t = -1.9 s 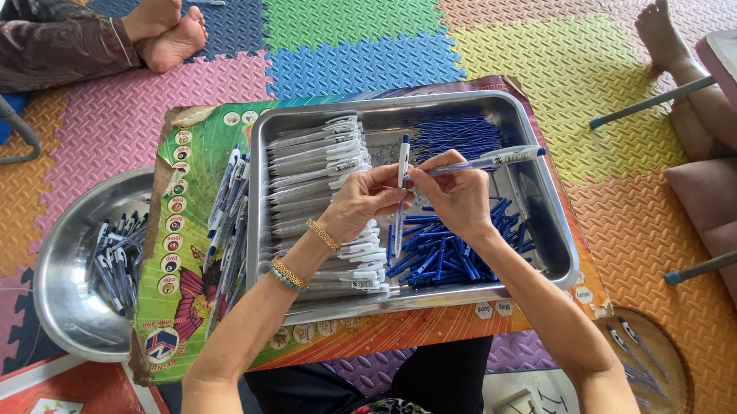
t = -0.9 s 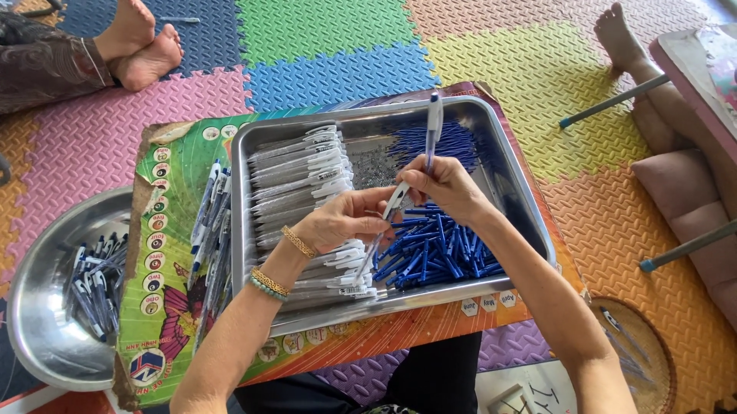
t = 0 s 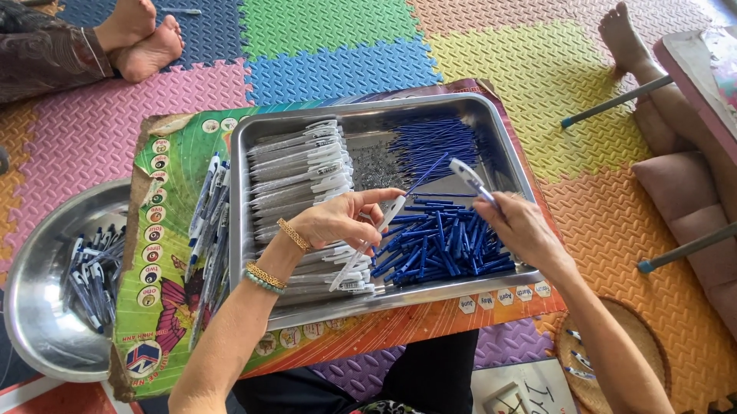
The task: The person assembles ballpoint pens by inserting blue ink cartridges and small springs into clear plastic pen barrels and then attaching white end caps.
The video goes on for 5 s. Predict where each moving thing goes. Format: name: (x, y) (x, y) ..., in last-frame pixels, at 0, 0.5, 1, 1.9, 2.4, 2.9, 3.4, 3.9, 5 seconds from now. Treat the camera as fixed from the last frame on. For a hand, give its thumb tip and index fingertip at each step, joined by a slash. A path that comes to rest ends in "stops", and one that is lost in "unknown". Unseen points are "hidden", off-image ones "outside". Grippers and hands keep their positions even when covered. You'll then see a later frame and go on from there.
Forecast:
clear pen with white clip and blue button: (484, 195) (472, 127) (460, 130) (531, 127) (534, 136) (520, 147) (457, 162) (449, 166) (433, 147)
clear pen with white clip: (368, 241) (361, 226) (337, 164) hidden hidden hidden hidden hidden hidden
clear pen with white clip: hidden hidden hidden hidden (204, 196) (209, 161) (369, 187) (373, 196) (380, 232)
thin blue ink refill: (426, 176) (434, 163) hidden hidden hidden hidden hidden hidden hidden
left hand: (377, 239)/(401, 191) (371, 232)/(395, 184) (350, 166)/(358, 165) (305, 145)/(313, 125) (209, 192)/(201, 184) (222, 172)/(204, 137) (372, 189)/(378, 165) (377, 199)/(382, 169) (384, 237)/(400, 197)
right hand: (480, 207)/(479, 209) (453, 140)/(441, 143) (446, 144)/(437, 143) (532, 126)/(503, 148) (506, 134)/(494, 156) (480, 149)/(481, 157) (394, 173)/(402, 167) (388, 177)/(395, 171) (399, 173)/(399, 184)

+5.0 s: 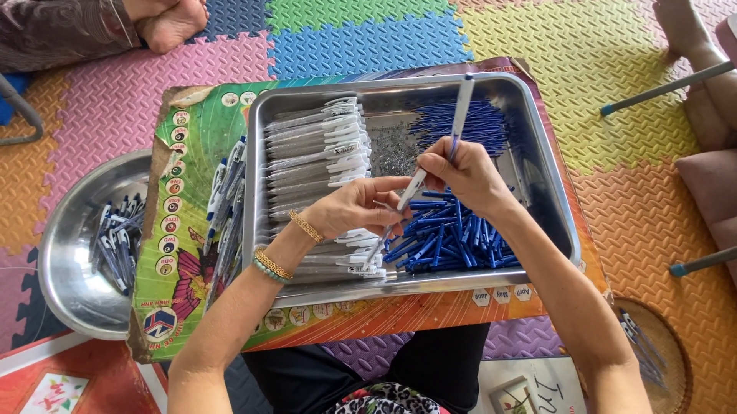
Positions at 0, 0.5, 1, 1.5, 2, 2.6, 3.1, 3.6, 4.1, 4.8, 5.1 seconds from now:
clear pen with white clip and blue button: (457, 129) (513, 145) (480, 152) (499, 139) (487, 146) (500, 134) (486, 139) (485, 144) (517, 138) (488, 198) (484, 202)
clear pen with white clip: (395, 216) (384, 232) (399, 185) (387, 138) (344, 143) hidden hidden hidden hidden hidden hidden
clear pen with white clip: hidden hidden hidden hidden hidden hidden hidden (212, 193) (175, 164) (396, 202) (391, 203)
thin blue ink refill: hidden hidden (453, 180) (452, 156) hidden hidden hidden hidden hidden hidden hidden
left hand: (400, 221)/(419, 181) (396, 231)/(417, 176) (404, 186)/(424, 172) (388, 134)/(400, 139) (340, 137)/(350, 140) (309, 173)/(316, 149) (221, 217)/(206, 190) (229, 213)/(212, 198) (201, 215)/(190, 162) (401, 207)/(410, 182) (399, 206)/(405, 179)
right hand: (420, 155)/(419, 167) (498, 165)/(493, 175) (454, 151)/(433, 157) (468, 157)/(458, 157) (486, 148)/(478, 145) (497, 135)/(493, 117) (485, 140)/(480, 126) (476, 153)/(480, 136) (497, 129)/(503, 155) (415, 189)/(421, 180) (412, 191)/(419, 187)

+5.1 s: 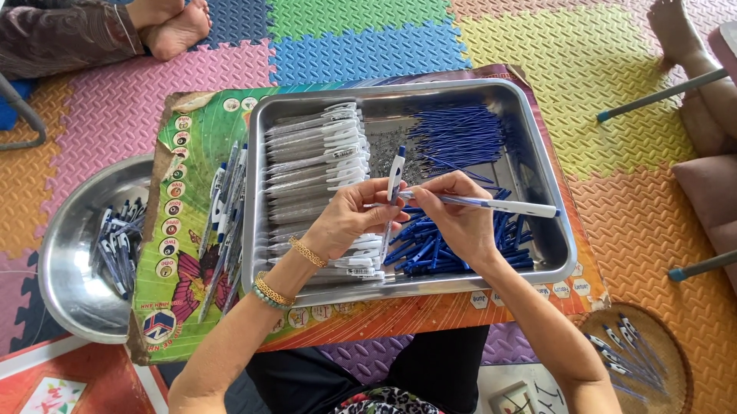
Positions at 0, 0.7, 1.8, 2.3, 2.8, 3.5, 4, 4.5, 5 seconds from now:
clear pen with white clip and blue button: (484, 204) (479, 206) (463, 167) (594, 132) (530, 164) (525, 117) (539, 116) (534, 117) (527, 122)
clear pen with white clip: (391, 205) (394, 210) (400, 230) (389, 244) (384, 240) (363, 146) (342, 188) hidden hidden
thin blue ink refill: hidden hidden hidden (448, 176) (445, 180) (464, 171) stops
blue plastic pen plunger: hidden hidden hidden (524, 163) (498, 197) hidden hidden hidden hidden
left hand: (400, 208)/(405, 182) (403, 216)/(409, 186) (407, 240)/(418, 205) (399, 249)/(418, 205) (395, 245)/(415, 203) (373, 157)/(376, 156) (345, 189)/(354, 185) (290, 190)/(297, 172) (230, 211)/(222, 201)
right hand: (412, 193)/(419, 189) (407, 194)/(410, 190) (430, 181)/(424, 187) (559, 137)/(541, 155) (498, 178)/(485, 172) (496, 125)/(485, 130) (516, 122)/(504, 125) (515, 123)/(516, 109) (507, 128)/(500, 121)

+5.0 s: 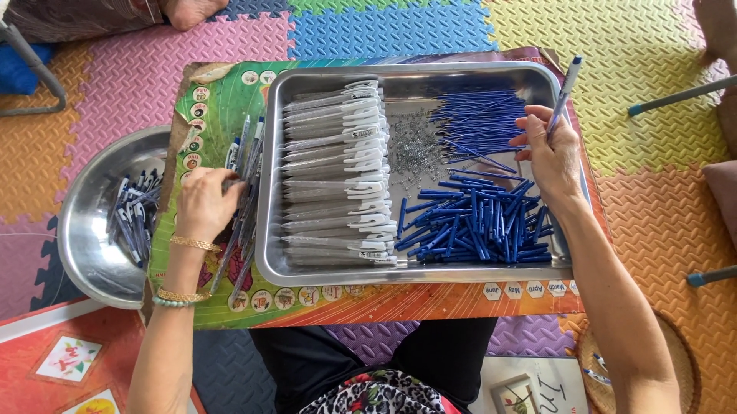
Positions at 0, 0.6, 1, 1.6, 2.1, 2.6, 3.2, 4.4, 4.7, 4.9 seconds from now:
clear pen with white clip and blue button: (557, 109) (558, 110) (529, 137) (493, 167) (482, 174) (493, 153) (558, 98) (579, 92) (577, 95) (561, 98)
clear pen with white clip: (227, 178) (219, 187) (303, 169) (398, 188) (400, 188) (406, 202) (398, 236) (371, 138) (383, 118) (376, 123)
thin blue ink refill: hidden hidden hidden hidden hidden hidden (454, 168) (498, 110) (499, 112) hidden
blue plastic pen plunger: hidden hidden hidden hidden hidden (429, 145) (496, 129) hidden hidden hidden
left hand: (243, 187)/(235, 177) (233, 196)/(223, 188) (310, 174)/(313, 148) (403, 192)/(413, 164) (406, 192)/(410, 166) (412, 205)/(423, 180) (406, 240)/(429, 190) (381, 139)/(391, 136) (397, 130)/(399, 127) (383, 122)/(388, 125)
right hand: (535, 115)/(528, 107) (537, 115)/(522, 118) (504, 133)/(468, 161) (424, 173)/(432, 164) (413, 176)/(420, 173) (458, 147)/(442, 141) (530, 98)/(518, 108) (540, 97)/(534, 100) stops

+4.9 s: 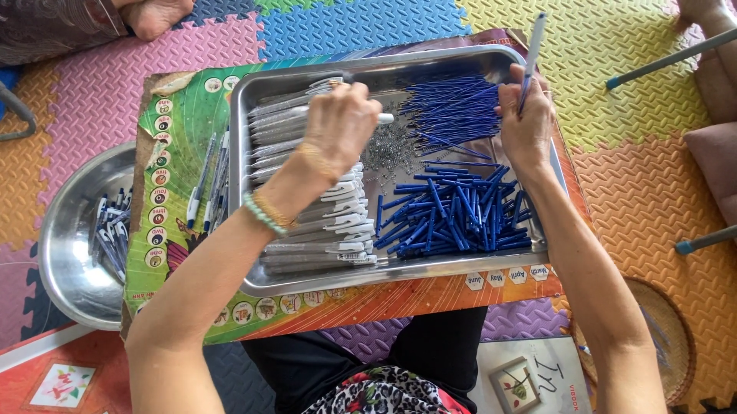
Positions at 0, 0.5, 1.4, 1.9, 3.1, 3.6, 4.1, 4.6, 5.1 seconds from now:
clear pen with white clip and blue button: (527, 78) (461, 131) (518, 94) (428, 134) (473, 171) (472, 202) (456, 112) (544, 120) (463, 114)
clear pen with white clip: (343, 120) (308, 175) hidden hidden hidden hidden hidden hidden hidden
clear pen with white clip: hidden hidden (200, 196) (370, 179) (386, 196) (387, 194) (390, 220) (382, 236) (374, 224)
thin blue ink refill: hidden hidden hidden hidden hidden hidden hidden (435, 160) (431, 145)
blue plastic pen plunger: hidden hidden hidden hidden hidden (397, 134) (426, 159) (498, 162) hidden
left hand: (351, 119)/(356, 121) (307, 182)/(319, 170) (200, 217)/(203, 211) (335, 233)/(342, 216) (394, 205)/(397, 168) (395, 200)/(401, 170) (401, 230)/(413, 176) (392, 242)/(413, 184) (387, 227)/(405, 172)
right hand: (504, 82)/(502, 79) (463, 140)/(467, 139) (496, 95)/(486, 130) (402, 148)/(384, 133) (397, 180)/(400, 174) (400, 182)/(404, 187) (436, 126)/(432, 149) (518, 121)/(513, 134) (446, 120)/(437, 119)

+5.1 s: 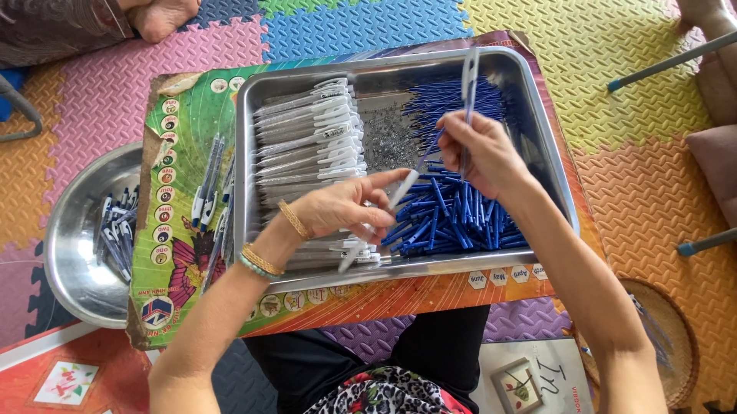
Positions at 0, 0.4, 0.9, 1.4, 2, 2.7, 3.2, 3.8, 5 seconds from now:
clear pen with white clip and blue button: (468, 113) (508, 72) (509, 80) (536, 74) (521, 75) (495, 94) (404, 164) (477, 159) (463, 178)
clear pen with white clip: (379, 221) (350, 141) (404, 132) (359, 152) hidden hidden hidden hidden hidden
clear pen with white clip: hidden hidden hidden hidden (210, 175) (156, 163) (368, 223) (384, 194) (384, 196)
thin blue ink refill: (435, 144) (451, 111) (458, 108) (475, 105) hidden hidden hidden hidden hidden
left hand: (392, 224)/(410, 170) (355, 139)/(365, 138) (417, 142)/(409, 143) (374, 154)/(383, 136) (221, 172)/(215, 148) (196, 163)/(187, 162) (372, 210)/(384, 207) (392, 198)/(397, 168) (390, 197)/(395, 169)
right hand: (451, 119)/(442, 118) (483, 85)/(473, 90) (485, 88)/(473, 93) (518, 76)/(522, 61) (500, 83)/(492, 79) (491, 88)/(460, 115) (389, 155)/(370, 169) (416, 171)/(424, 164) (392, 177)/(400, 176)

